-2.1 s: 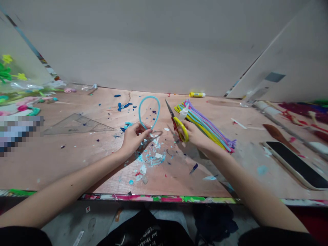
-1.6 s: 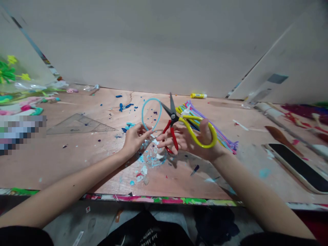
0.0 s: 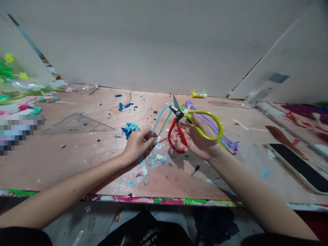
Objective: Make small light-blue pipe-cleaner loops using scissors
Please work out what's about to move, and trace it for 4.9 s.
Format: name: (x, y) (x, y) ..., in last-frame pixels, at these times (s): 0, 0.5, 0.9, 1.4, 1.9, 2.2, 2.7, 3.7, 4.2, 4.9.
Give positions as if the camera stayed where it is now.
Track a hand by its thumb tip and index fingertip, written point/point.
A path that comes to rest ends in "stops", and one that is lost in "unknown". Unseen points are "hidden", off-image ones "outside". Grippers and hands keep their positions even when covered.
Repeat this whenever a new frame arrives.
red and yellow scissors: (184, 121) (183, 122) (186, 123) (176, 138) (171, 147) stops
light-blue pipe cleaner: (162, 118) (162, 117) (152, 118) (137, 104) (162, 120) (165, 129) (167, 133) (153, 148) (152, 146) (155, 140)
light-blue pipe cleaner piece: hidden hidden (165, 127) (163, 106) (170, 128) (169, 136) (170, 137) (167, 145) (167, 145) hidden
left hand: (156, 138)/(152, 142) (156, 138)/(151, 142) (155, 138)/(154, 140) (155, 128)/(152, 129) (156, 140)/(152, 143) (157, 144)/(154, 146) (156, 146)/(155, 146) (165, 142)/(164, 146) (164, 139)/(160, 144) (161, 131)/(162, 135)
right hand: (191, 111)/(177, 132) (186, 114)/(187, 134) (185, 115)/(189, 137) (175, 139)/(183, 139) (169, 142)/(174, 143) (182, 125)/(174, 115) (183, 125)/(179, 126) (170, 138)/(169, 139) (171, 135)/(169, 135) (164, 138)/(162, 141)

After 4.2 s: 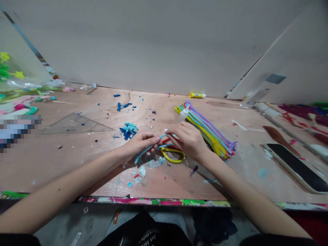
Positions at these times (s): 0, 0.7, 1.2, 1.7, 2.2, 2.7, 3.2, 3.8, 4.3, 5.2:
light-blue pipe cleaner: (150, 146) (153, 140) (159, 138) (160, 136) (161, 136) (159, 135) stops
left hand: (162, 139)/(158, 145) (159, 132)/(161, 135) (161, 137)/(162, 136) (160, 138)/(163, 137) (165, 141)/(164, 138) (162, 141)/(161, 137) (161, 137)/(159, 134) (161, 138)/(157, 131) (161, 138)/(158, 134) (158, 135)/(155, 127)
right hand: (169, 135)/(167, 136) (162, 139)/(160, 141) (157, 139)/(157, 147) (159, 141)/(159, 148) (161, 144)/(161, 150) (159, 146)/(159, 145) (163, 139)/(163, 138) (161, 139)/(160, 138) stops

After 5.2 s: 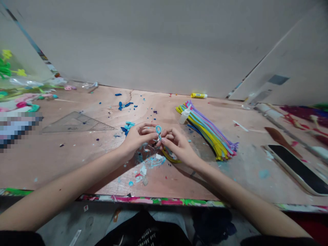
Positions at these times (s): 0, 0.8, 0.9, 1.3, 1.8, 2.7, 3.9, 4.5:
light-blue pipe cleaner: (159, 134) (166, 150) (166, 151) (165, 151) (161, 140) (161, 139) (166, 135) (165, 136)
left hand: (160, 135)/(157, 127) (168, 147)/(165, 137) (168, 148)/(165, 136) (168, 147)/(164, 137) (163, 136)/(158, 134) (163, 137)/(157, 135) (166, 147)/(160, 145) (166, 149)/(161, 145)
right hand: (161, 139)/(163, 137) (166, 142)/(164, 142) (168, 141)/(163, 139) (168, 139)/(164, 138) (165, 145)/(158, 143) (168, 144)/(160, 143) (163, 138)/(164, 140) (162, 139)/(163, 139)

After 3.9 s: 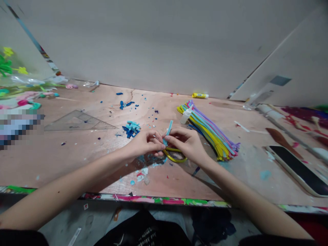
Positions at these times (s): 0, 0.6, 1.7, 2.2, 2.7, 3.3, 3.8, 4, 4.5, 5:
left hand: (168, 147)/(162, 144) (168, 148)/(162, 145) (171, 143)/(164, 145) (171, 143)/(164, 145) (172, 142)/(164, 146) (172, 141)/(166, 144) (170, 141)/(166, 143) (169, 139)/(166, 141) (166, 136)/(164, 138) (165, 136)/(165, 133)
right hand: (165, 137)/(166, 140) (164, 139)/(165, 138) (168, 135)/(170, 140) (168, 135)/(171, 141) (168, 136)/(169, 140) (171, 133)/(176, 122) (171, 137)/(163, 135) (171, 137)/(162, 135) (169, 138)/(162, 136) (166, 139)/(161, 137)

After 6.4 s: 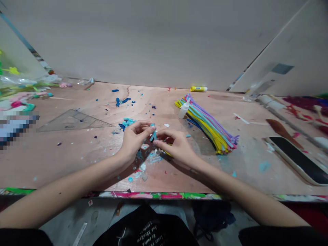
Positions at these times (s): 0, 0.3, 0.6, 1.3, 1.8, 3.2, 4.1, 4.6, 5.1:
light-blue pipe cleaner: (153, 133) (153, 133) (154, 135) (161, 136) (162, 140) (159, 138) (154, 128) (162, 130) (160, 133)
left hand: (156, 127)/(153, 126) (156, 126)/(151, 126) (159, 128)/(154, 127) (161, 132)/(159, 131) (163, 136)/(160, 134) (164, 133)/(160, 131) (159, 128)/(154, 127) (160, 127)/(160, 126) (158, 134)/(159, 136)
right hand: (153, 142)/(152, 140) (155, 142)/(155, 136) (155, 136)/(155, 142) (161, 139)/(162, 146) (161, 144)/(159, 146) (158, 139)/(158, 139) (160, 133)/(158, 133) (164, 134)/(162, 134) (163, 137)/(161, 137)

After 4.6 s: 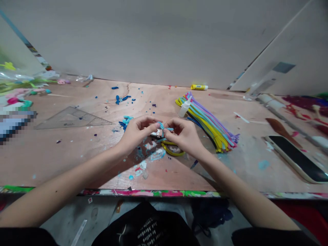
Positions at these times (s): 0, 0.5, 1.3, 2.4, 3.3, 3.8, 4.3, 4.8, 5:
light-blue pipe cleaner: (163, 128) (161, 131) (163, 130) (164, 134) (160, 133) (161, 131) (159, 126) (156, 122) (152, 118)
left hand: (161, 125)/(161, 124) (159, 132)/(160, 134) (160, 131)/(159, 136) (160, 137)/(156, 139) (158, 133)/(159, 137) (158, 132)/(158, 134) (156, 129)/(159, 131) (155, 123)/(155, 125) (153, 119)/(153, 121)
right hand: (165, 132)/(163, 132) (163, 135)/(162, 135) (164, 133)/(161, 133) (160, 138)/(162, 139) (164, 136)/(162, 137) (160, 130)/(163, 135) (163, 126)/(164, 126) (169, 129)/(173, 131) (172, 145)/(178, 141)

